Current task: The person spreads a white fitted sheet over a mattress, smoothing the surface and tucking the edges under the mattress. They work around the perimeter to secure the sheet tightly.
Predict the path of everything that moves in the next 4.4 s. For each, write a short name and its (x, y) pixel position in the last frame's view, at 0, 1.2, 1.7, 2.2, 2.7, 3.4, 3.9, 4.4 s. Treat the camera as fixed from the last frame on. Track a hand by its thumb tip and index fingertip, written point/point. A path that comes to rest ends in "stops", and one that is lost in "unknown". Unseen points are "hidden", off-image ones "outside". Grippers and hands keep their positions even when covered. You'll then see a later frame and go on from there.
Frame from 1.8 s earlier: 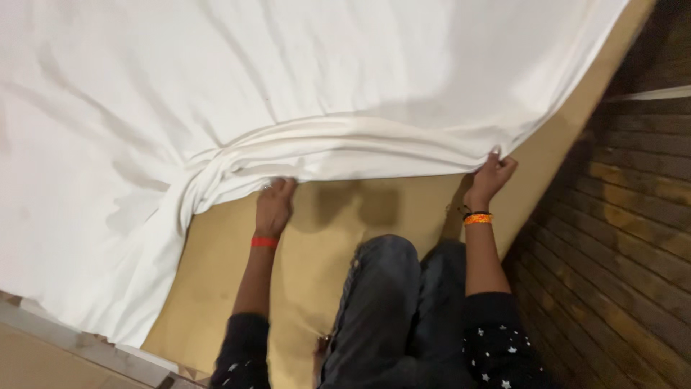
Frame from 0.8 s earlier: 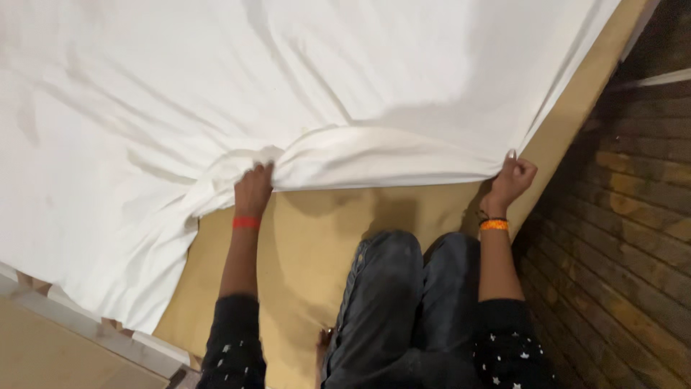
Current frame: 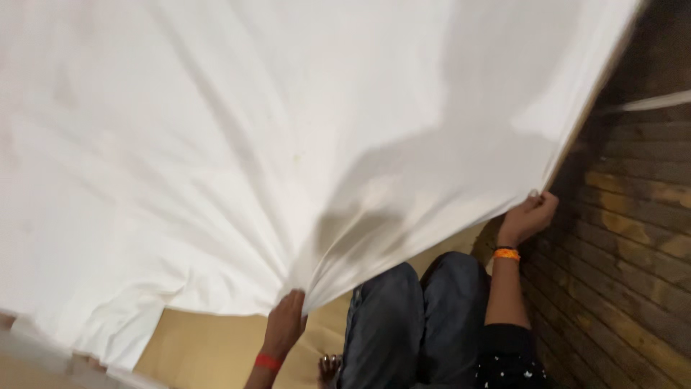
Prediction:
white bed sheet: (281, 151) (322, 130) (332, 110) (306, 98) (335, 47) (387, 91) (380, 49) (339, 72)
left hand: (305, 314)/(302, 292) (434, 176)/(445, 152) (213, 152)/(179, 148) outside outside outside (148, 17)/(114, 26) (527, 36)/outside
right hand: (535, 197)/(539, 195) (477, 101)/(498, 68) (600, 116)/(646, 97) outside (517, 34)/outside (531, 63)/(560, 21) (553, 3)/outside outside

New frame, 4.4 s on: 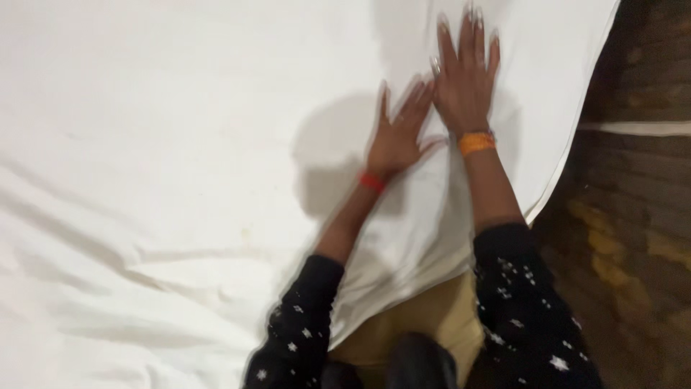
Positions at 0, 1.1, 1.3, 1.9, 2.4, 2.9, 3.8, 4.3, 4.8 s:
white bed sheet: (275, 178) (303, 232) (314, 232) (357, 203) (386, 188) (333, 215) (294, 227) (282, 255) (235, 336)
left hand: (443, 140)/(432, 87) (442, 276)/(448, 249) (332, 173)/(311, 149) (626, 118)/(639, 57) (672, 195)/outside (276, 242)/(244, 246) (264, 231)/(228, 239) (407, 265)/(391, 237) (385, 219)/(380, 212)
right hand: (438, 66)/(450, 24) (494, 278)/(504, 250) (492, 279)/(501, 249) (500, 265)/(506, 237) (508, 258)/(517, 225) (504, 264)/(513, 233) (498, 231)/(513, 204) (517, 242)/(548, 216) (533, 200)/(534, 198)

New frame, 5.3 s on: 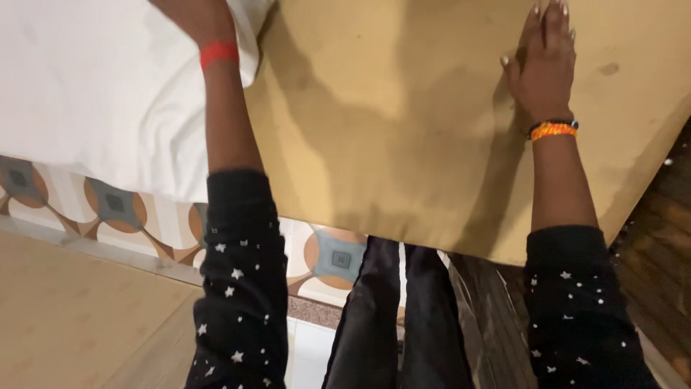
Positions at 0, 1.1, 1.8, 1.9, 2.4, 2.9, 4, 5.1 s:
white bed sheet: (119, 92) (146, 56) (208, 92) (210, 94) (231, 94) (233, 96) (283, 105) (279, 87)
left hand: outside (268, 115)/(267, 99) (267, 111)/(255, 90) (302, 133)/(286, 109) (369, 223)/(371, 204) (324, 235)/(331, 243) (228, 173)/(247, 152) (244, 236)/(257, 218)
right hand: (506, 61)/(538, 13) (325, 18)/(317, 11) (429, 137)/(420, 127) (444, 147)/(435, 134) (394, 121)/(386, 109) (395, 125)/(391, 112) (555, 255)/(556, 227) (532, 197)/(543, 179)

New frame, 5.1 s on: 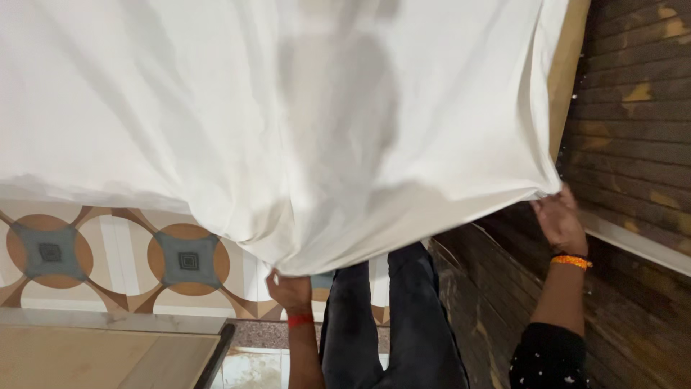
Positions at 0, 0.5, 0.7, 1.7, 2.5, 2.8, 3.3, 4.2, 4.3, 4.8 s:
white bed sheet: (297, 113) (286, 101) (287, 105) (280, 45) (288, 17) (293, 31) (312, 50) (329, 65) (321, 67) (320, 57)
left hand: (271, 269)/(278, 248) (304, 167)/(275, 134) (275, 180)/(271, 176) (329, 293)/(333, 282) (399, 205)/(412, 194) (418, 222)/(427, 210) (446, 231)/(449, 224) (358, 212)/(365, 219) (357, 208)/(362, 215) (349, 198)/(339, 189)
right hand: (543, 193)/(546, 176) (554, 111)/(539, 126) (556, 116)/(539, 122) (564, 196)/(575, 193) (566, 88)/(576, 81) (589, 104)/(599, 100) (607, 93)/(615, 89) (533, 211)/(529, 217) (539, 223)/(535, 224) (546, 202)/(566, 201)

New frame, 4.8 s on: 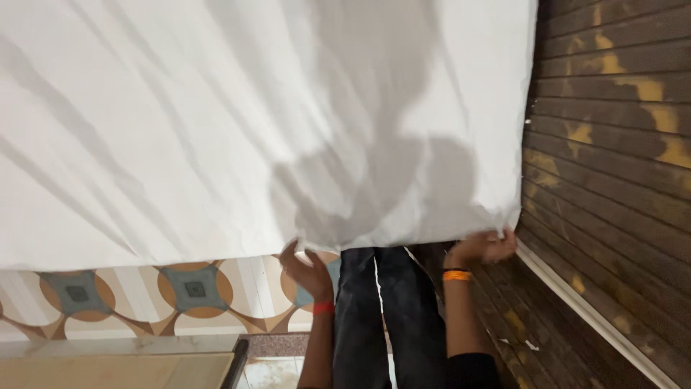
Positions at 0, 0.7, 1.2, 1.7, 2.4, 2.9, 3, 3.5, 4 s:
white bed sheet: (259, 130) (214, 106) (212, 101) (215, 95) (188, 38) outside outside outside outside
left hand: (307, 249)/(297, 242) (126, 231)/(116, 243) (104, 235)/(96, 239) (291, 54)/(291, 14) (295, 106)/(289, 75) outside outside outside outside
right hand: (493, 225)/(511, 222) (429, 168)/(455, 149) (422, 166)/(443, 144) (366, 43)/(370, 3) (400, 100)/(421, 77) outside outside outside outside

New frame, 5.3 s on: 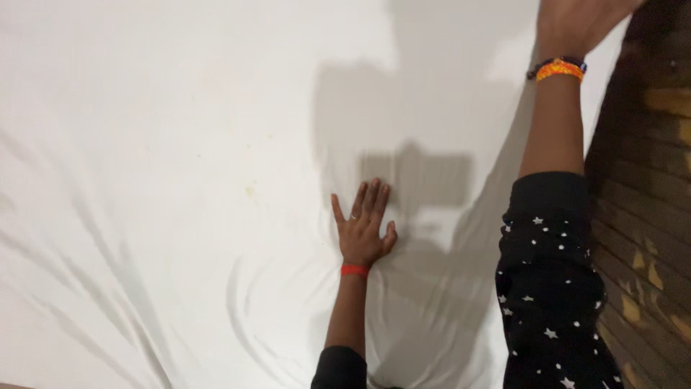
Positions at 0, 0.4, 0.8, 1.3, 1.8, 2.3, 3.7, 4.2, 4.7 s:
white bed sheet: (281, 189) (269, 211) (295, 260) (310, 350) (405, 362) (364, 321) (183, 356) (203, 352) (218, 332)
left hand: (389, 220)/(386, 186) (382, 216)/(383, 181) (378, 158)/(369, 113) outside/(561, 351) outside outside outside outside outside
right hand: outside (474, 41)/(497, 12) (549, 173)/(589, 137) (556, 360)/(605, 338) outside outside/(656, 382) outside outside outside

